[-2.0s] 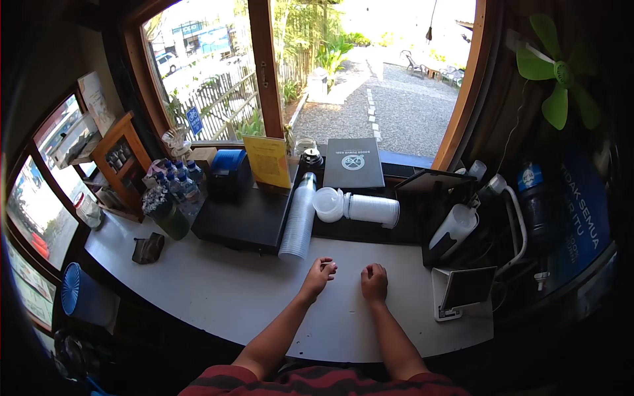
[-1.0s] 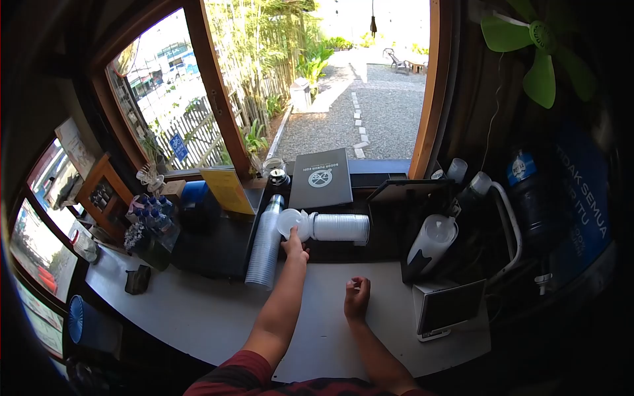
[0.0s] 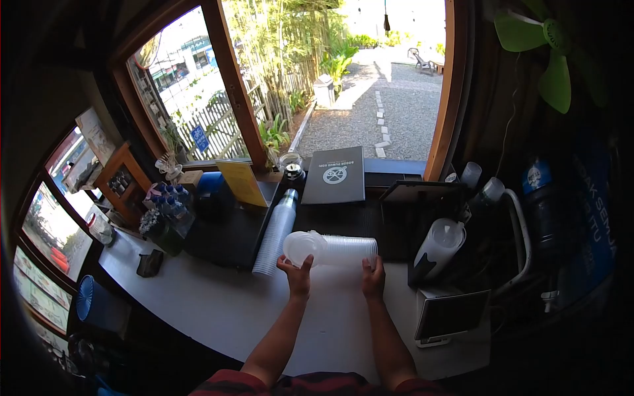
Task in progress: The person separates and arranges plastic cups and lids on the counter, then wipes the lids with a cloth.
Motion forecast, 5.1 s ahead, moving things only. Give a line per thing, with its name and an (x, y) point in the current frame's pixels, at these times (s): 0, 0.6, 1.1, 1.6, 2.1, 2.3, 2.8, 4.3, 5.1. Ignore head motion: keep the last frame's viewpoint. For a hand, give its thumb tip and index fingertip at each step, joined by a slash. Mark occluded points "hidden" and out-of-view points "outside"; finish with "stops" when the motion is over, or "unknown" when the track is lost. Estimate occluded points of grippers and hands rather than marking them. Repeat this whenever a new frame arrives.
long stack of clear plastic lids: (350, 250) (329, 305) (318, 308) (315, 308) (312, 309) (312, 308) (315, 306) (308, 302) (260, 299)
short stack of clear plastic lids: (302, 248) (278, 310) (275, 308) (243, 297) (225, 288) (225, 292) (217, 299) (217, 299) (202, 285)
left hand: (311, 255)/(286, 253) (283, 321)/(261, 311) (274, 322)/(254, 303) (245, 311)/(219, 294) (231, 300)/(199, 287) (232, 305)/(200, 292) (261, 317)/(254, 308) (206, 328)/(186, 311) (213, 302)/(199, 285)
right hand: (367, 259)/(369, 257) (351, 317)/(359, 310) (333, 315)/(351, 308) (330, 317)/(348, 310) (329, 318)/(346, 313) (328, 318)/(347, 311) (330, 318)/(349, 311) (328, 317)/(344, 307) (277, 309)/(292, 303)

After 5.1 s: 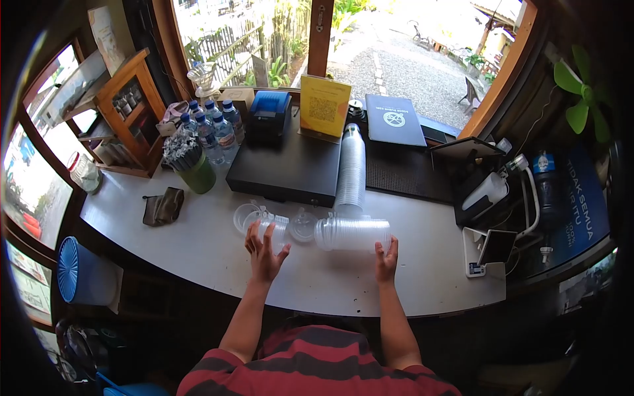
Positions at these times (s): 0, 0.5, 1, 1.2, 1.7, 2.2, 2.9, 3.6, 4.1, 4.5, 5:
long stack of clear plastic lids: (356, 235) (355, 234) (355, 234) (350, 235) (350, 231) (354, 232) (331, 239) (304, 234) stops
short stack of clear plastic lids: (267, 226) (245, 217) stops
grey-brown cloth: (162, 207) (162, 207) (162, 207) (162, 207) (162, 207) (162, 207) (162, 207) (162, 207) (162, 207) (155, 209) (237, 313)
clear plastic lid: (303, 228) (298, 220) (304, 238) (305, 234) (311, 222) (319, 224) hidden hidden (252, 243) stops
left hand: (288, 246)/(273, 225) (308, 241)/(308, 216) (310, 251)/(301, 225) (307, 244)/(298, 224) (312, 234)/(307, 211) (323, 240)/(313, 213) (300, 253)/(290, 224) (265, 237)/(257, 223) (179, 218)/(174, 210) (153, 218)/(150, 217) (232, 295)/(230, 284)
right hand: (379, 243)/(384, 236) (376, 244)/(384, 237) (377, 243)/(383, 237) (376, 243)/(383, 237) (378, 244)/(383, 237) (377, 244)/(383, 238) (354, 255)/(361, 243) (323, 256)/(334, 241) (321, 256)/(328, 250) (323, 256)/(335, 247) (279, 307)/(280, 276)

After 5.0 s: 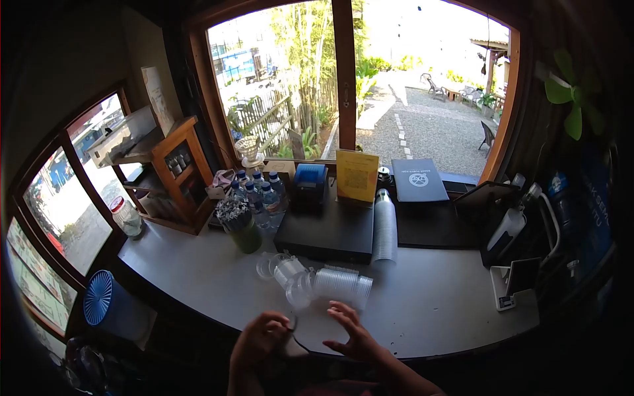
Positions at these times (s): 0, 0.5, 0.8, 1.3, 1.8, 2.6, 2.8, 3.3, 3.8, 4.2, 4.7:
grey-brown cloth: (287, 346) (355, 373) outside outside outside outside (463, 390) (468, 334) (450, 304) (449, 288) (450, 288)
clear plastic lid: hidden hidden hidden hidden hidden hidden hidden hidden (348, 281) (357, 273) (416, 290)
left hand: (285, 330)/(283, 321) (315, 374)/(326, 368) (372, 386)/(384, 370) outside outside outside (406, 354)/(399, 350) (360, 277)/(359, 275) (342, 268)/(341, 267) (347, 265)/(346, 263) (408, 285)/(406, 278)
right hand: (325, 342)/(328, 314) (392, 363)/(383, 357) (448, 373)/(439, 363) outside outside (460, 381)/(450, 373) (447, 382)/(449, 376) (461, 317)/(463, 318) (448, 285)/(440, 287) (435, 275)/(434, 280) (439, 287)/(433, 273)

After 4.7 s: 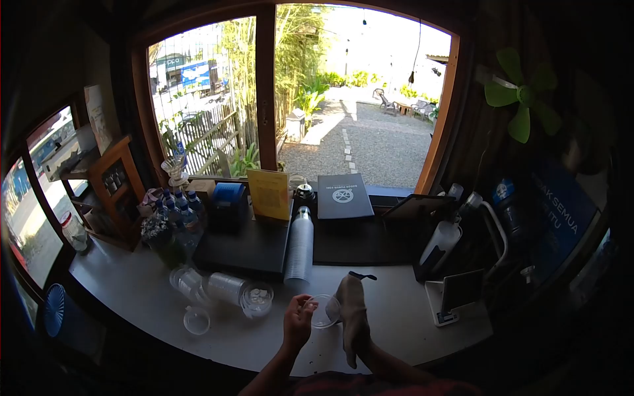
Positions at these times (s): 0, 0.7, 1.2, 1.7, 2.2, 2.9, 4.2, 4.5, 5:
grey-brown cloth: (352, 312) (329, 321) (348, 324) (336, 340) (343, 336) (416, 308) (340, 330) (348, 329) (361, 321)
clear plastic lid: (321, 311) (322, 320) (337, 327) (324, 323) (329, 324) (374, 294) stops
clear plastic lid: (257, 299) (257, 299) (257, 299) (257, 299) (257, 299) (257, 299) (330, 325) (336, 315) (333, 313)
left hand: (311, 306)/(310, 299) (310, 313)/(316, 308) (341, 320)/(341, 312) (319, 308)/(315, 307) (328, 309)/(325, 309) (306, 310)/(304, 304) (329, 319)/(328, 309) (336, 311)/(337, 304) (323, 305)/(321, 306)
right hand: (343, 310)/(339, 294) (327, 348)/(317, 333) (359, 322)/(346, 318) (338, 335)/(328, 333) (349, 329)/(341, 323) (434, 308)/(426, 293) (344, 333)/(330, 331) (347, 329)/(341, 332) (370, 318)/(364, 313)

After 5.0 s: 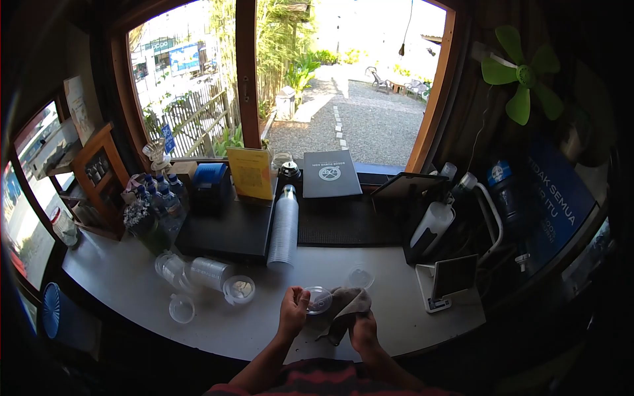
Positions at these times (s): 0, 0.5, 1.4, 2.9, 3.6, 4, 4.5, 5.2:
grey-brown cloth: (347, 308) (349, 303) (392, 289) (335, 326) (369, 304) (394, 297) (380, 300) (379, 303)
clear plastic lid: (316, 300) (327, 302) (356, 324) (356, 324) (356, 324) (356, 324) (356, 324) hidden
clear plastic lid: (239, 289) (239, 289) (241, 288) (319, 311) (319, 304) (324, 296) stops
left hand: (306, 291)/(305, 292) (317, 299)/(321, 302) (250, 298)/(246, 290) (304, 299)/(310, 295) (312, 303)/(312, 292) (260, 301)/(252, 289) (248, 304)/(246, 299) (245, 297)/(243, 295)
right hand: (356, 306)/(349, 299) (345, 318)/(342, 311) (427, 283)/(409, 270) (342, 313)/(327, 313) (398, 287)/(380, 283) (430, 282)/(410, 272) (412, 286)/(392, 278) (399, 290)/(384, 282)

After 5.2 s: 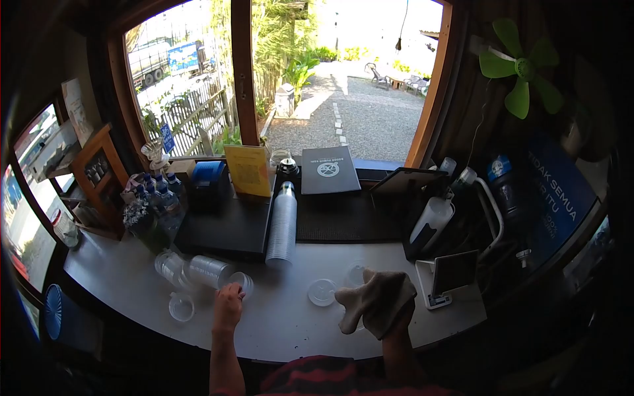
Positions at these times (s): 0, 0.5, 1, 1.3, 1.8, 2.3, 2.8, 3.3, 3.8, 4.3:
grey-brown cloth: (377, 300) (374, 300) (374, 303) (375, 303) (374, 304) (369, 307) (371, 310) (369, 310) (370, 309) (332, 310)
clear plastic lid: (239, 286) (235, 286) (237, 286) (236, 287) (238, 289) (239, 292) (241, 292) (241, 292) (241, 287) (310, 304)
left hand: (244, 295)/(241, 292) (247, 297)/(243, 292) (244, 296)/(244, 292) (245, 299)/(244, 293) (246, 291)/(244, 290) (252, 301)/(240, 284) (255, 303)/(241, 279) (254, 301)/(241, 278) (245, 280)/(236, 273) (307, 295)/(299, 284)
right hand: (397, 287)/(382, 278) (383, 289)/(378, 282) (383, 295)/(379, 283) (383, 297)/(380, 283) (388, 293)/(381, 283) (388, 292)/(374, 286) (398, 293)/(381, 287) (392, 294)/(377, 290) (381, 297)/(371, 290) (337, 310)/(331, 296)

